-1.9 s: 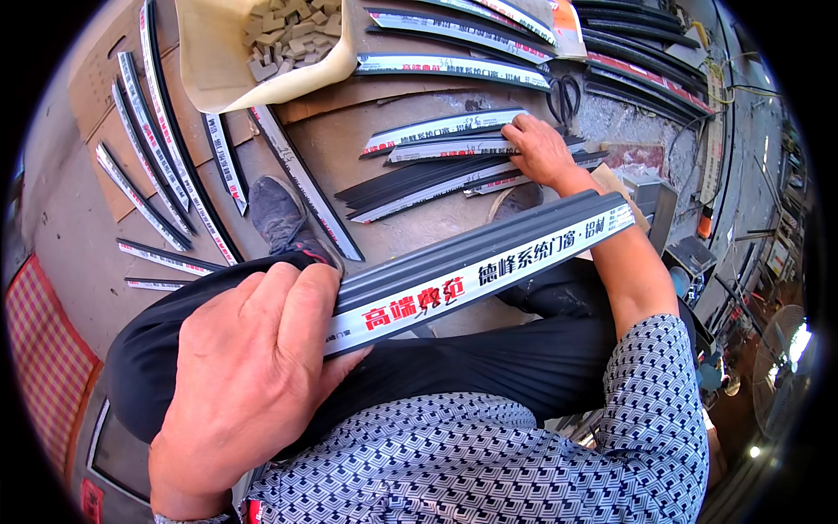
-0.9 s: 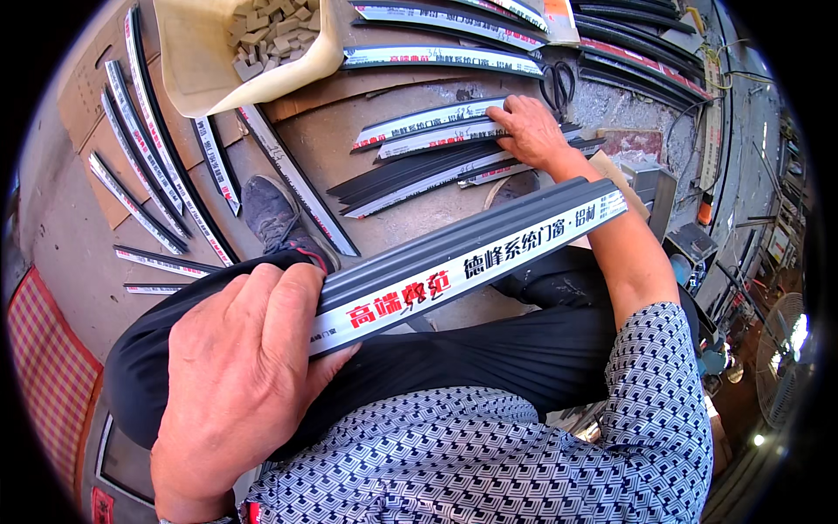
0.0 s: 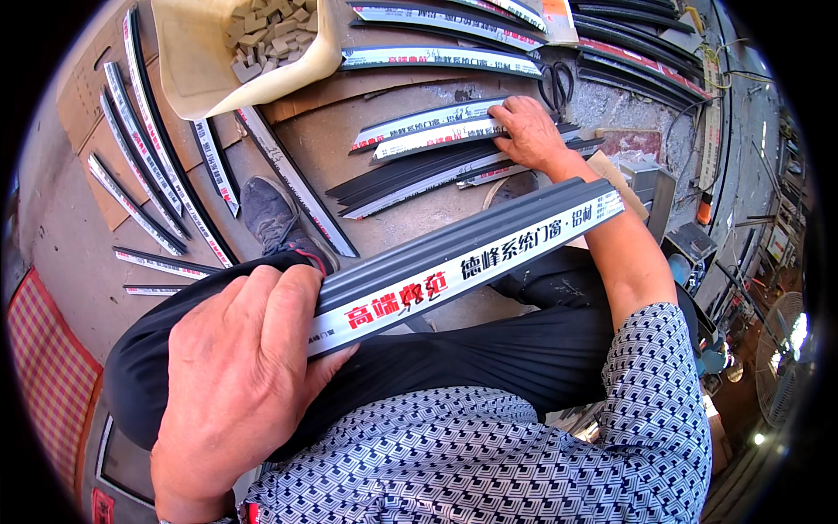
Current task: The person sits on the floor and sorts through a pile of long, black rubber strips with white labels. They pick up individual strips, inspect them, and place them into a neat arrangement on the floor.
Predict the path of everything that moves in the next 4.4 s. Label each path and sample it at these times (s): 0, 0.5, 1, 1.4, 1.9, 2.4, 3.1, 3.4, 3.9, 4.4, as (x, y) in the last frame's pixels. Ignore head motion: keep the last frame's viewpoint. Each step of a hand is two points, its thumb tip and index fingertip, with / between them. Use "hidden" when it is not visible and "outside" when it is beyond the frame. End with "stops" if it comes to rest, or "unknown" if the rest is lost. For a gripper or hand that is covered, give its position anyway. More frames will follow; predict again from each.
short black strip with white label: (432, 119) (430, 121) (428, 121) (426, 118) (422, 120) (421, 118) (425, 101) (425, 92) (423, 77) (426, 59)
short black strip with white label: (444, 135) (443, 135) (440, 135) (439, 138) (439, 135) (438, 135) (441, 130) (439, 126) (437, 113) (439, 97)
right hand: (502, 136)/(494, 114) (500, 135)/(494, 112) (501, 135)/(492, 111) (498, 130)/(489, 109) (494, 117)/(482, 106) (496, 119)/(484, 108) (506, 112)/(496, 101) (507, 110)/(497, 97) (507, 99)/(499, 86) (515, 90)/(505, 72)

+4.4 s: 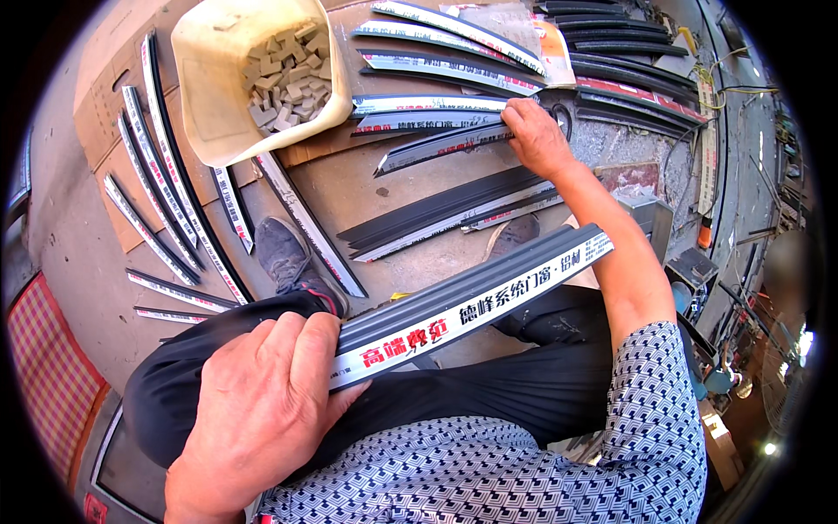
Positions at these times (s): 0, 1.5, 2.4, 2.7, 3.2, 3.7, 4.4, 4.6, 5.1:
black strip bundle with white label: (449, 314) (438, 329) (410, 191) (405, 190) (385, 169) (383, 159) (378, 144) (377, 145) (368, 123)
short black strip with white label: (432, 121) (479, 137) stops
short black strip with white label: (445, 144) (423, 153) (460, 168) stops
medium black strip with white label: (516, 211) (516, 211) (516, 211) (516, 211) (534, 214) (539, 213) (519, 215) (515, 216) (522, 212)
left hand: (347, 388)/(327, 328) (333, 398)/(315, 341) (289, 350)/(233, 297) (289, 346)/(231, 292) (279, 332)/(223, 282) (271, 325)/(220, 279) (260, 320)/(207, 278) (259, 315)/(205, 274) (262, 303)/(195, 275)
right hand: (516, 135)/(507, 118) (491, 160)/(484, 136) (476, 230)/(470, 199) (533, 181)/(545, 169) (533, 183)/(534, 198) (534, 181)/(536, 192) (506, 182)/(507, 186) (505, 182)/(505, 183) (488, 164)/(487, 153)

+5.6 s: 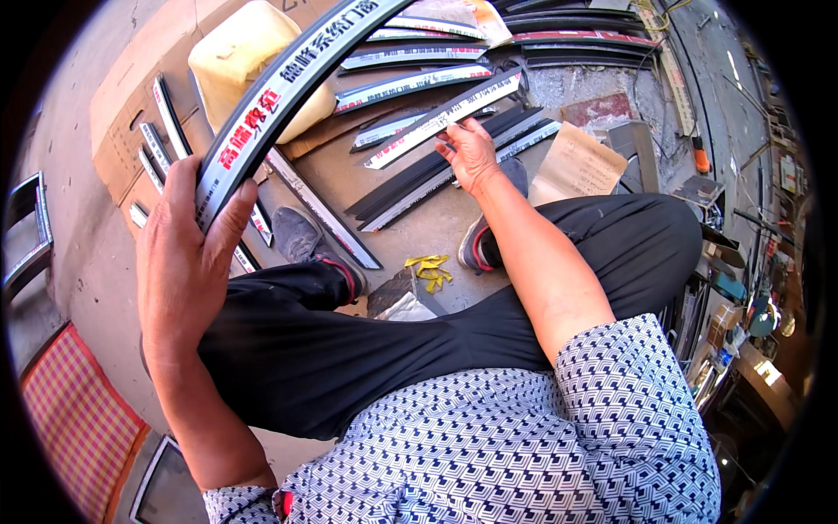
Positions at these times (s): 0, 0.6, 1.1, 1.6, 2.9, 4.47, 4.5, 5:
black strip bundle with white label: (304, 68) (318, 80) (319, 82) (314, 81) (325, 88) (319, 104) stops
medium black strip with white label: (445, 115) (429, 80) (421, 78) stops
short black strip with white label: (521, 143) (521, 143) (521, 143) (521, 143) (517, 160) (427, 123) stops
left hand: (249, 185)/(211, 181) (254, 192)/(220, 183) (255, 201)/(223, 181) (257, 202)/(218, 181) (260, 206)/(221, 188) (270, 212)/(226, 192) stops
right hand: (446, 125)/(446, 115) (433, 87)/(436, 84) (421, 93)/(424, 93) (522, 152)/(524, 157) (523, 149)/(532, 155) (442, 123)/(442, 126) (441, 122)/(441, 125) (466, 140)/(478, 145)

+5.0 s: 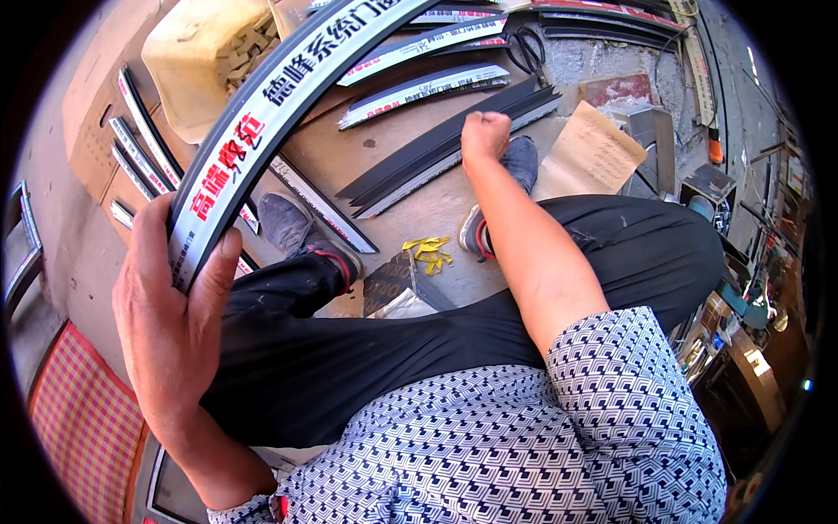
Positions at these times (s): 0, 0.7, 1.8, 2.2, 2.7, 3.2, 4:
long black strip with white label: (445, 164) (456, 155) (451, 150) (450, 150) (460, 157) stops
right hand: (470, 114)/(483, 120) (465, 130)/(464, 149) (459, 124)/(464, 142) (461, 128)/(473, 140) (475, 138)/(480, 140) stops

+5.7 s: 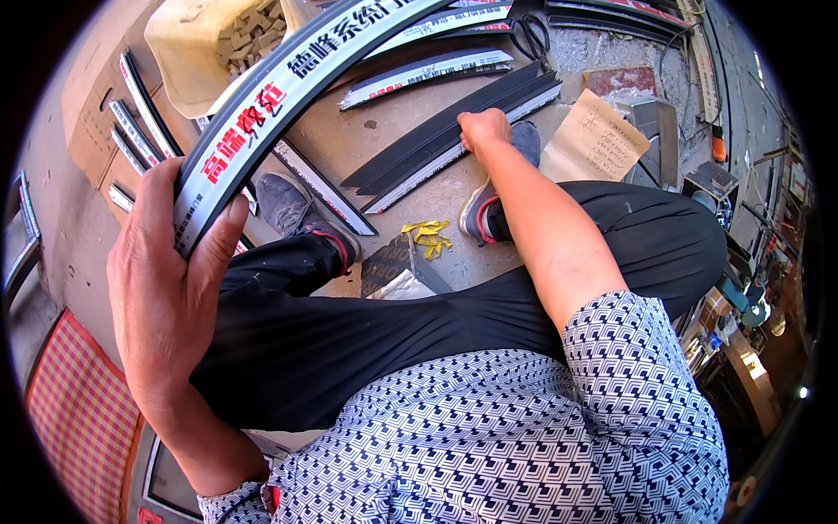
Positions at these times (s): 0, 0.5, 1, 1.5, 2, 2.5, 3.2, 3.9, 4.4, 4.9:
black strip bundle with white label: (312, 59) (305, 63) (301, 71) (305, 75) (305, 81) (304, 89) (304, 94) (317, 92) (312, 98) (307, 102)
long black strip with white label: (452, 136) (457, 128) (459, 138) (459, 139) (457, 141) (438, 160) stops
left hand: (238, 204)/(189, 175) (240, 209)/(187, 178) (239, 215)/(184, 182) (242, 210)/(192, 180) (240, 213)/(190, 181) (241, 222)/(192, 184) (245, 226)/(194, 192) (246, 229)/(199, 202) stops
right hand: (464, 119)/(466, 132) (472, 125)/(472, 128) (473, 138)/(473, 138) (473, 130)/(473, 137) (476, 130)/(471, 139) (458, 110)/(470, 121) (447, 116)/(450, 127) (435, 106)/(444, 127) (445, 119)/(446, 126) (452, 122)/(452, 127)

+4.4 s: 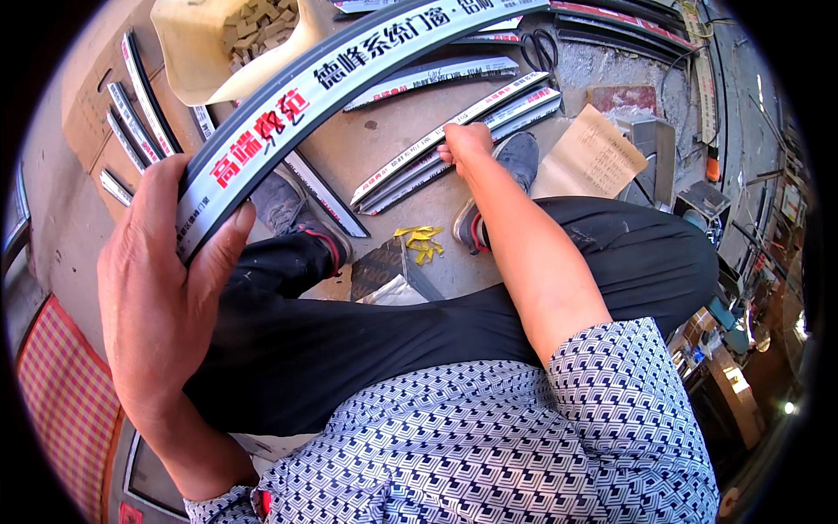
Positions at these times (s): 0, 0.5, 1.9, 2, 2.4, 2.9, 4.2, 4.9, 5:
black strip bundle with white label: (330, 72) (325, 75) (314, 58) (318, 45) (334, 3) (371, 101) (189, 90) stops
long black strip with white label: (449, 128) (450, 129) (462, 92) (467, 74) outside outside (398, 17) (405, 31) (406, 34)
left hand: (242, 211)/(192, 178) (244, 214)/(191, 182) (231, 201)/(184, 180) (229, 196)/(184, 178) (232, 175)/(188, 159) (278, 198)/(231, 150) (278, 163)/(206, 116) (412, 197)/(369, 172) (412, 199)/(369, 174)
right hand: (446, 126)/(445, 133) (452, 130)/(451, 135) (459, 101)/(455, 100) (461, 84)/(455, 82) (485, 18)/(470, 19) outside outside outside/(437, 14) (436, 1)/(436, 16)

